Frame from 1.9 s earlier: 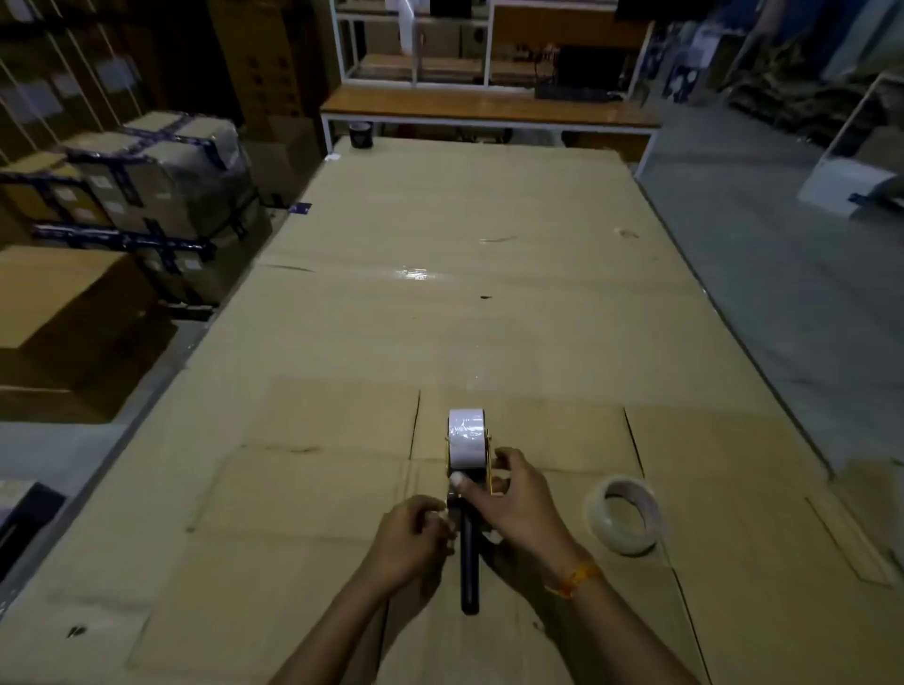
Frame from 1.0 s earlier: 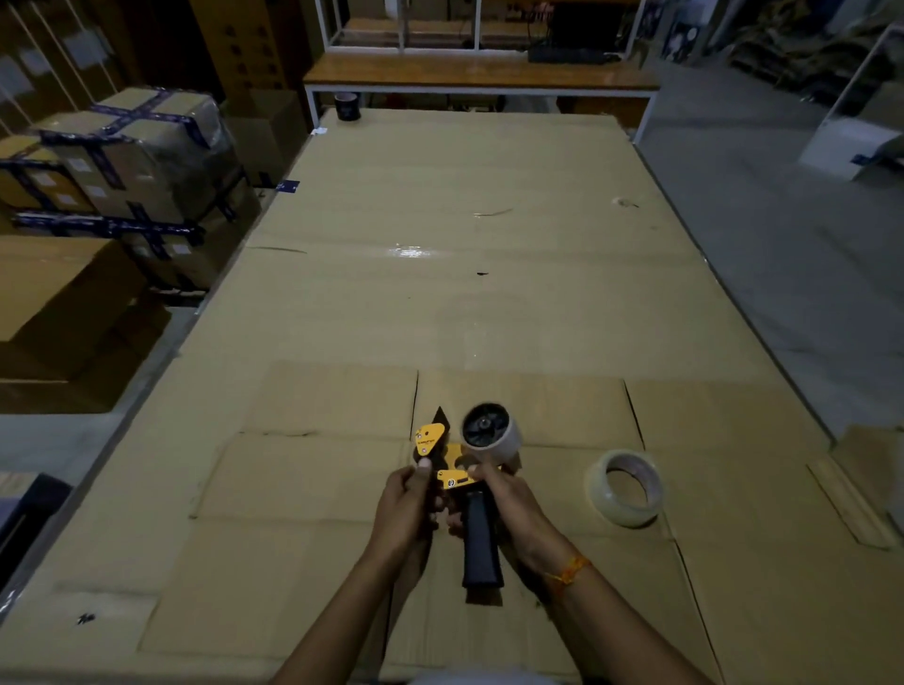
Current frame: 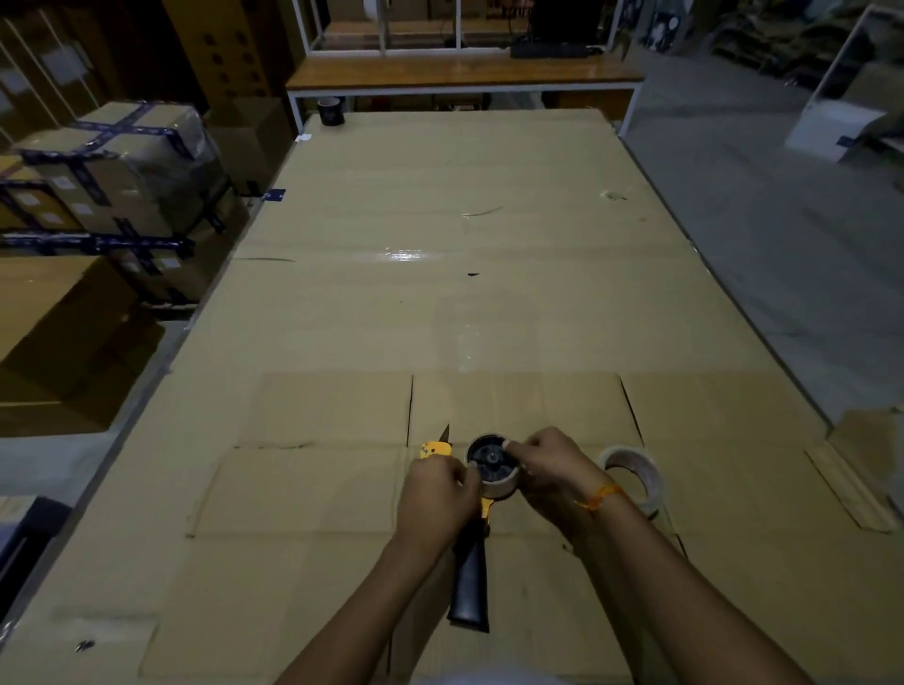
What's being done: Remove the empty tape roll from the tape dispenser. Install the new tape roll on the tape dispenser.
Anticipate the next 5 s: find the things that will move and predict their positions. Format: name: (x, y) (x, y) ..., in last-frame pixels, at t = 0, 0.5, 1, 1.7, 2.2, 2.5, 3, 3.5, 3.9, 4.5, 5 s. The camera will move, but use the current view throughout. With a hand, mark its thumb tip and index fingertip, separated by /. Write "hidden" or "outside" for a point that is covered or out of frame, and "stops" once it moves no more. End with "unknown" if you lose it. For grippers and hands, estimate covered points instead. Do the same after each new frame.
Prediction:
empty tape roll core: (493, 465) (494, 464) (496, 468) (494, 467) (492, 466) (489, 462) (496, 438) (515, 414) (577, 405) stops
left hand: (469, 465)/(458, 497) (465, 479)/(482, 486) (471, 479)/(486, 478) (477, 473)/(486, 485) (474, 469)/(486, 483) (472, 475)/(484, 489) (499, 461)/(508, 471) (500, 419)/(498, 440) (489, 494)/(485, 487) (481, 527)/(489, 514) (454, 536)/(461, 525)
right hand: (502, 440)/(519, 470) (500, 453)/(519, 454) (504, 453)/(516, 457) (500, 454)/(510, 454) (496, 453)/(510, 441) (493, 449)/(508, 437) (497, 433)/(508, 424) (532, 413)/(535, 415) (579, 396)/(604, 413) (605, 455)/(666, 426) (582, 497)/(666, 438)

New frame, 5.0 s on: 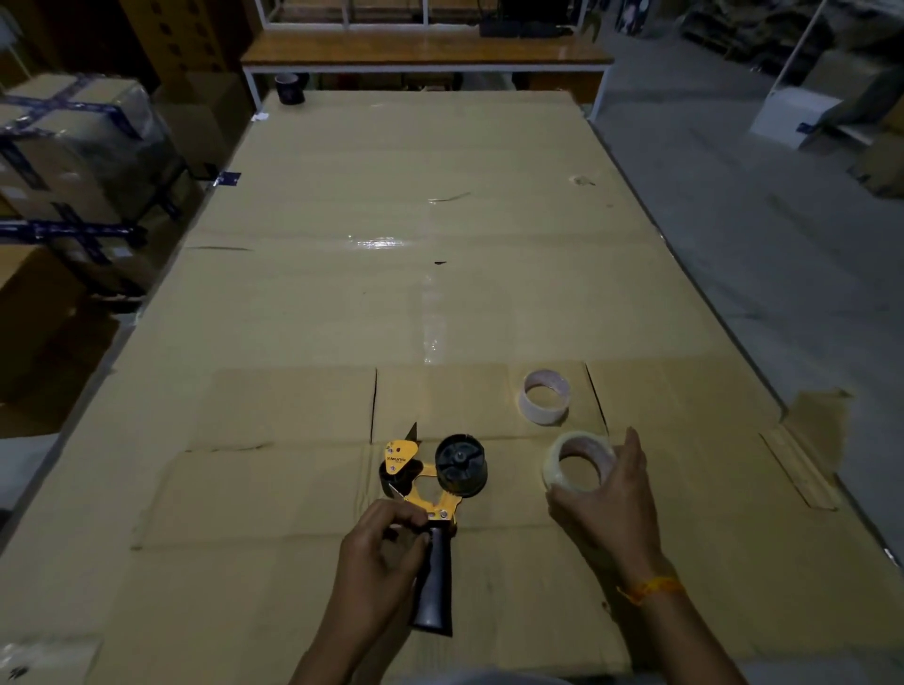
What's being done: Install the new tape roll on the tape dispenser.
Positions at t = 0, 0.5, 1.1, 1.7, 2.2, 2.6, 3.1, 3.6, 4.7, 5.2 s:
full clear tape roll: (579, 468) (467, 445) (453, 449) (457, 452) (453, 458) (452, 458) (452, 462) (442, 461) stops
left hand: (417, 538)/(423, 527) (421, 566)/(420, 549) (409, 566)/(411, 556) (424, 543)/(423, 527) (430, 501)/(426, 478) (432, 528)/(417, 503) (401, 525)/(405, 485) (397, 529)/(400, 485) (374, 541)/(382, 530) (388, 496)/(391, 496)
right hand: (547, 490)/(630, 428) (445, 487)/(508, 384) (439, 490)/(482, 388) (450, 491)/(468, 414) (441, 495)/(468, 419) (439, 492)/(474, 404) (455, 506)/(467, 407) (428, 577)/(455, 563) (430, 545)/(459, 554) (428, 489)/(439, 408)

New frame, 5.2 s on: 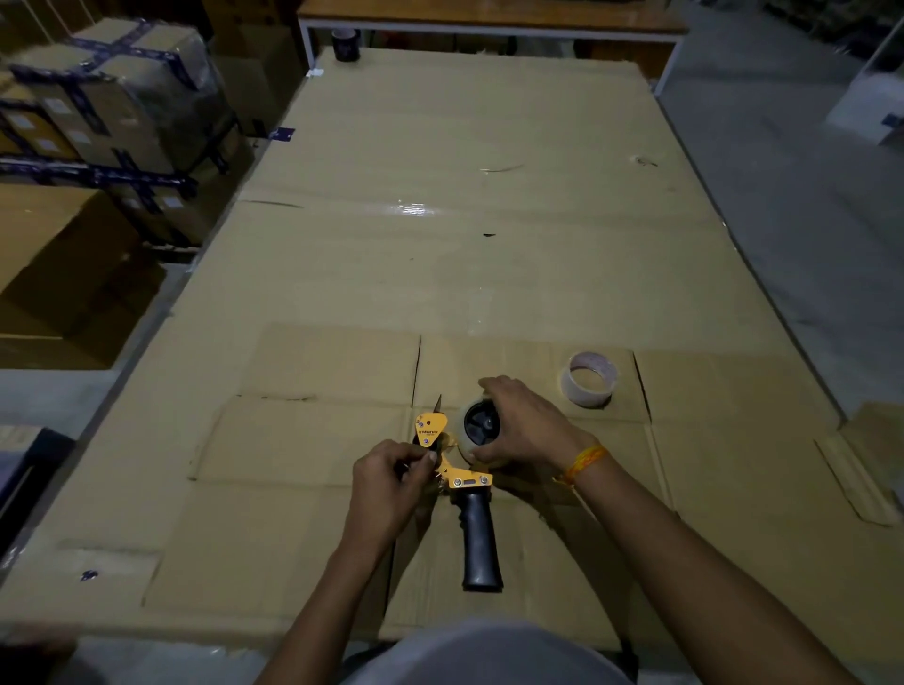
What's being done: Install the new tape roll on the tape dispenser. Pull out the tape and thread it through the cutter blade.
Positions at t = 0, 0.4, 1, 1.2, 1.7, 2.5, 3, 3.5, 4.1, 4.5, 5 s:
yellow and black tape dispenser: (465, 477) (469, 477) (471, 479) (468, 477) (466, 478) (465, 477) (465, 478) (493, 470) (507, 473) stops
left hand: (431, 457)/(434, 458) (460, 442)/(445, 448) (442, 449)/(434, 445) (447, 446)/(437, 447) (444, 460)/(440, 455) (412, 466)/(409, 463) (414, 464)/(414, 460) (429, 479)/(427, 479) (425, 469)/(424, 470) (440, 455)/(433, 450) (428, 452)/(427, 446)
right hand: (469, 456)/(483, 379) (479, 460)/(479, 379) (477, 465)/(477, 379) (485, 467)/(474, 381) (494, 468)/(469, 386) (509, 464)/(469, 390) (462, 523)/(490, 493) (507, 492)/(523, 484) (540, 486)/(546, 478) (515, 496)/(530, 453) (517, 493)/(531, 434)

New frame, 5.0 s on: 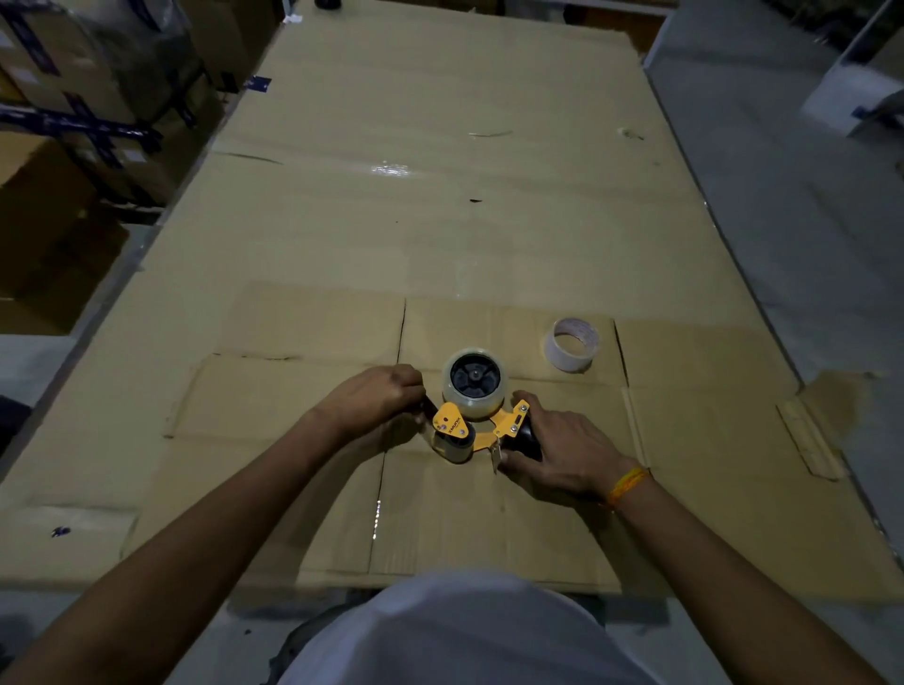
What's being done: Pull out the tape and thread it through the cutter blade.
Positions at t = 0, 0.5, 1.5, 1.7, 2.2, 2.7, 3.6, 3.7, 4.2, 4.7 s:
yellow and black tape dispenser: (496, 427) (497, 426) (496, 424) (497, 423) (496, 424) (492, 432) (481, 404) (480, 402) (489, 398) (487, 400)
full clear tape roll: (475, 383) (473, 382) (475, 382) (475, 381) (475, 380) (477, 383) (476, 345) (478, 345) (500, 344) (489, 344)
left hand: (413, 410)/(412, 404) (414, 404)/(407, 398) (410, 401)/(408, 396) (389, 381)/(387, 391) (432, 486)/(442, 507) (404, 454)/(415, 441) (407, 345)/(419, 348) (402, 334)/(414, 334) (411, 388)/(421, 390) (465, 432)/(474, 446)
right hand: (501, 449)/(514, 394) (494, 455)/(528, 425) (488, 446)/(538, 439) (488, 444)/(533, 436) (497, 447)/(515, 439) (499, 463)/(503, 469) (489, 431)/(492, 422) (485, 429)/(485, 420) (473, 439)/(490, 426) (474, 436)/(479, 431)

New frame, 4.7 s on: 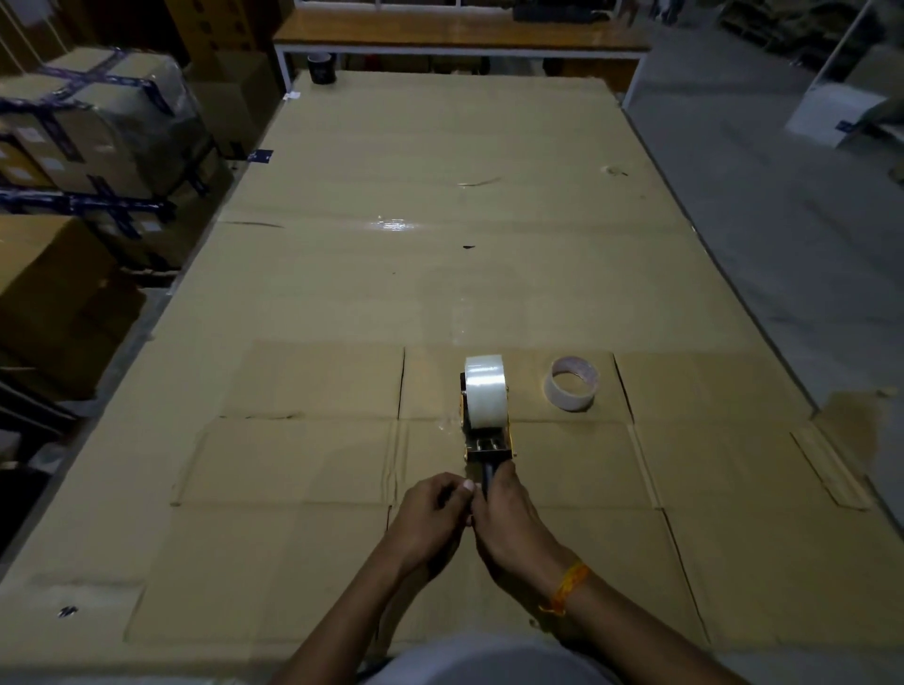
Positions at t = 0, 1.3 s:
left hand: (467, 484)/(478, 497) (454, 485)/(461, 489)
right hand: (477, 486)/(482, 480) (581, 416)/(560, 388)

